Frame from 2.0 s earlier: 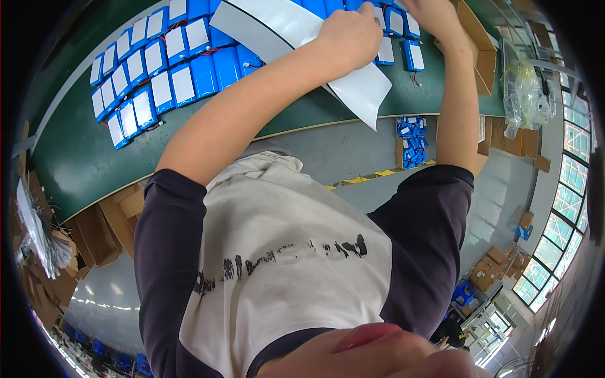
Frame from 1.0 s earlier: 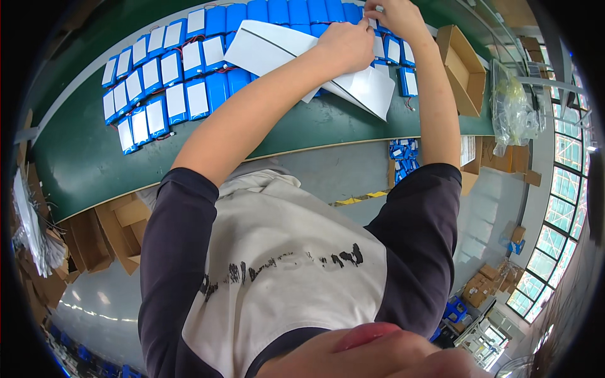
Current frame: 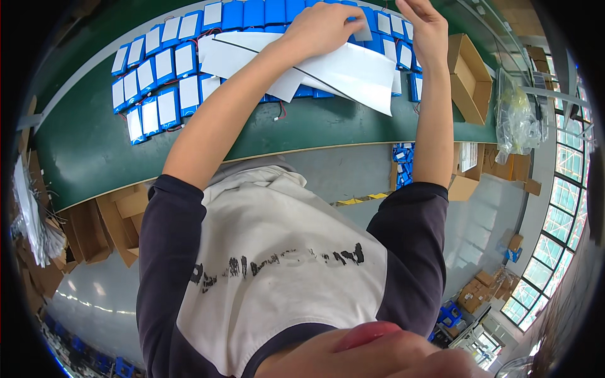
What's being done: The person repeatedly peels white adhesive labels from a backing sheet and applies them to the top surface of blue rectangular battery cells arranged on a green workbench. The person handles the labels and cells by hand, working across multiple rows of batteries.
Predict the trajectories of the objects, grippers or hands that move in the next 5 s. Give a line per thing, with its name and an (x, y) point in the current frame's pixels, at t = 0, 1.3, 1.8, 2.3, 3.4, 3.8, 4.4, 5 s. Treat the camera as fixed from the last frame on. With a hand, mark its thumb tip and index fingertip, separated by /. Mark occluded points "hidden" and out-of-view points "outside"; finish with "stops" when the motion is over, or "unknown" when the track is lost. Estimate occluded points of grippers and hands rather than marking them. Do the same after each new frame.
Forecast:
white label backing sheet: (312, 68) (310, 71) (308, 80) (304, 80) (65, 99) (74, 153) (186, 120) (197, 119)
strip of white labels: (362, 28) (375, 21) (374, 38) (379, 45) hidden hidden hidden hidden
left hand: (358, 25)/(358, 15) (368, 49)/(382, 35) (355, 41)/(361, 20) (353, 51)/(372, 35) unknown
right hand: (397, 3)/outside (379, 14)/(378, 11) (384, 37)/(387, 33) (391, 43)/(390, 40) (284, 89)/(279, 63) (394, 73)/(408, 66) (233, 141)/(235, 110) (214, 121)/(224, 77)

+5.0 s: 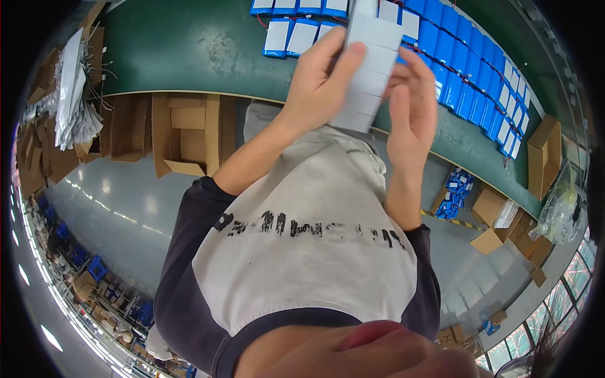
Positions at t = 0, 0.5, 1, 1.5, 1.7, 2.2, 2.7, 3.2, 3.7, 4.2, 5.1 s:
white label backing sheet: (367, 71) (364, 57) (285, 21) (408, 158) (429, 150) (439, 141) (447, 143) (421, 137) (424, 136) (428, 127) (437, 111)
strip of white labels: hidden (396, 50) (422, 105) (515, 144) (500, 128) (495, 126) (526, 134) (490, 116) (494, 103) (499, 91) (511, 74)
left hand: (360, 49)/(368, 46) (353, 20)/(365, 4) outside (436, 152)/(436, 144) (463, 143)/(455, 134) (471, 131)/(479, 123) (480, 131)/(485, 125) (456, 121)/(474, 118) (463, 114)/(477, 112) (465, 106)/(474, 100) (474, 89)/(484, 85)
right hand: (381, 83)/(408, 51) (380, 95)/(390, 44) (445, 114)/(437, 89) (527, 154)/(531, 144) (511, 134)/(513, 126) (500, 121)/(504, 120) (531, 137)/(533, 136) (494, 108)/(498, 105) (524, 112)/(531, 90) (507, 86)/(507, 68) (518, 70)/(507, 40)

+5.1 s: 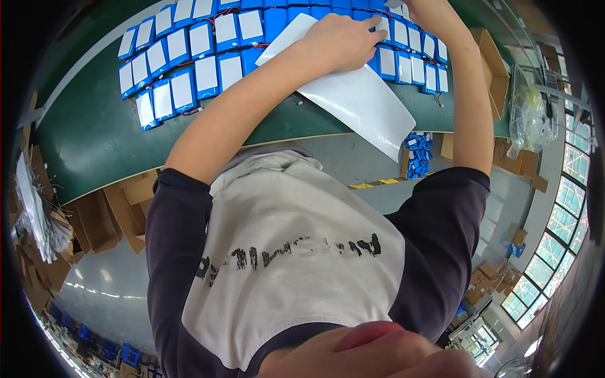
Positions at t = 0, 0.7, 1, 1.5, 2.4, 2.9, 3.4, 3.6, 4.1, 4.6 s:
white label backing sheet: (340, 87) (358, 71) (368, 60) (333, 72) (342, 63) outside (212, 85) (212, 100) (184, 108) (203, 101)
strip of white labels: (397, 7) (378, 1) outside outside outside hidden hidden hidden hidden hidden
left hand: (368, 45)/(379, 34) (372, 21)/(371, 9) (376, 22)/(371, 17) (340, 25)/(341, 23) (352, 14)/(348, 15) outside (147, 33)/(174, 23) (150, 42)/(192, 39) (149, 39)/(181, 30) (200, 57)/(193, 18)
right hand: outside outside outside outside outside (400, 10)/(348, 5) (225, 42)/(217, 46) (226, 40)/(211, 63) (194, 75)/(200, 40) (225, 62)/(224, 30)

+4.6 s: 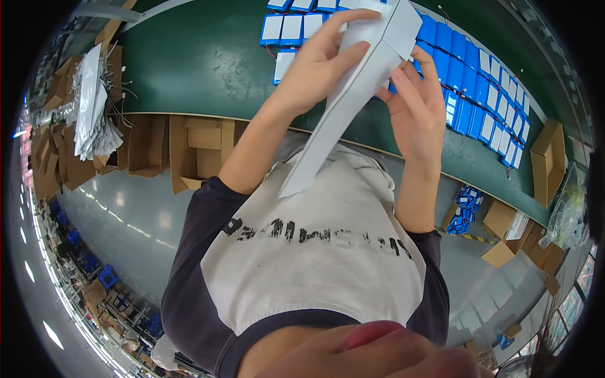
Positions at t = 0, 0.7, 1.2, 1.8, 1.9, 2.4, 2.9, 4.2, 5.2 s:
white label backing sheet: (357, 90) (296, 61) (378, 129) (393, 132) (393, 130) (398, 123) (407, 117) (406, 100) (385, 114)
strip of white labels: (402, 33) (395, 92) (500, 148) (487, 133) (486, 131) (498, 102) (506, 88) (479, 61) (489, 79)
left hand: (371, 53)/(372, 16) (266, 11)/outside (426, 105)/(419, 101) (464, 142)/(465, 121) (464, 139)/(462, 120) (465, 132)/(466, 118) (473, 116)/(474, 96) (467, 81)/(466, 64) (457, 112)/(455, 102)
right hand: (398, 72)/(399, 44) (421, 78)/(417, 62) (507, 134)/(507, 128) (481, 111)/(479, 103) (480, 111)/(478, 101) (500, 90)/(498, 76) (511, 79)/(509, 62) (483, 65)/(487, 55) (499, 77)/(498, 70)

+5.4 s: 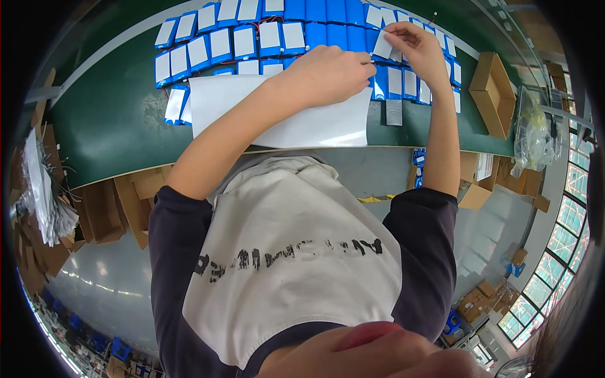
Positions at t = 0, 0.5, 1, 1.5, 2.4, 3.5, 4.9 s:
white label backing sheet: (288, 115) (300, 116) (287, 132) (282, 137) (182, 82) (227, 86) (164, 107)
single white label: (394, 112) (394, 112) (390, 114) (388, 82) (382, 86) hidden hidden
strip of white labels: hidden hidden hidden hidden hidden (232, 122) (268, 84)
left hand: (363, 84)/(361, 76) (362, 71)/(366, 63) (355, 98)/(367, 90) (346, 100)/(354, 93) outside (188, 72)/(205, 93) (133, 100)/(119, 88)
right hand: (389, 37)/(387, 32) (378, 40)/(378, 31) (403, 119)/(400, 108) (393, 90)/(397, 85) (278, 118)/(274, 79) (246, 116)/(255, 88) (286, 99)/(294, 55)

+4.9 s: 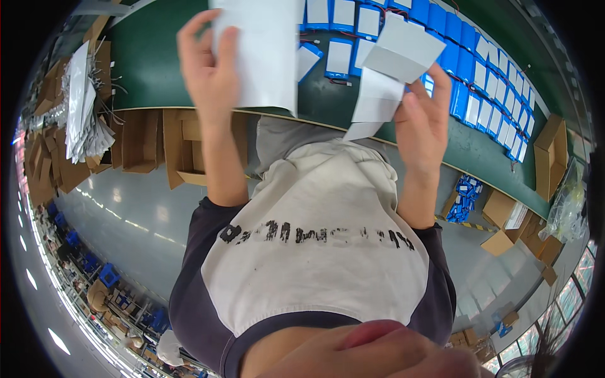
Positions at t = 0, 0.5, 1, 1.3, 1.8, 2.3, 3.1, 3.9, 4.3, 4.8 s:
white label backing sheet: (260, 52) (183, 44) stops
strip of white labels: (389, 71) (478, 116) (472, 107) (485, 93) (476, 68) (491, 50) (468, 57) (471, 63) (487, 43) (474, 37)
left hand: (229, 32)/(214, 15) (306, 32)/(308, 13) (438, 105)/(453, 98) (435, 121)/(456, 103) (448, 119)/(459, 104) (455, 92)/(462, 74) (448, 83)/(460, 76) (453, 83)/(467, 69) (459, 82)/(462, 66) (458, 57)/(465, 38)
right hand: (405, 93)/(421, 55) (486, 106)/(485, 103) (476, 93)/(473, 91) (486, 81)/(487, 80) (475, 54)/(473, 51) (503, 40)/(502, 24) (480, 57)/(487, 52) (481, 61)/(483, 57) (498, 46)/(497, 24) (480, 39)/(472, 22)

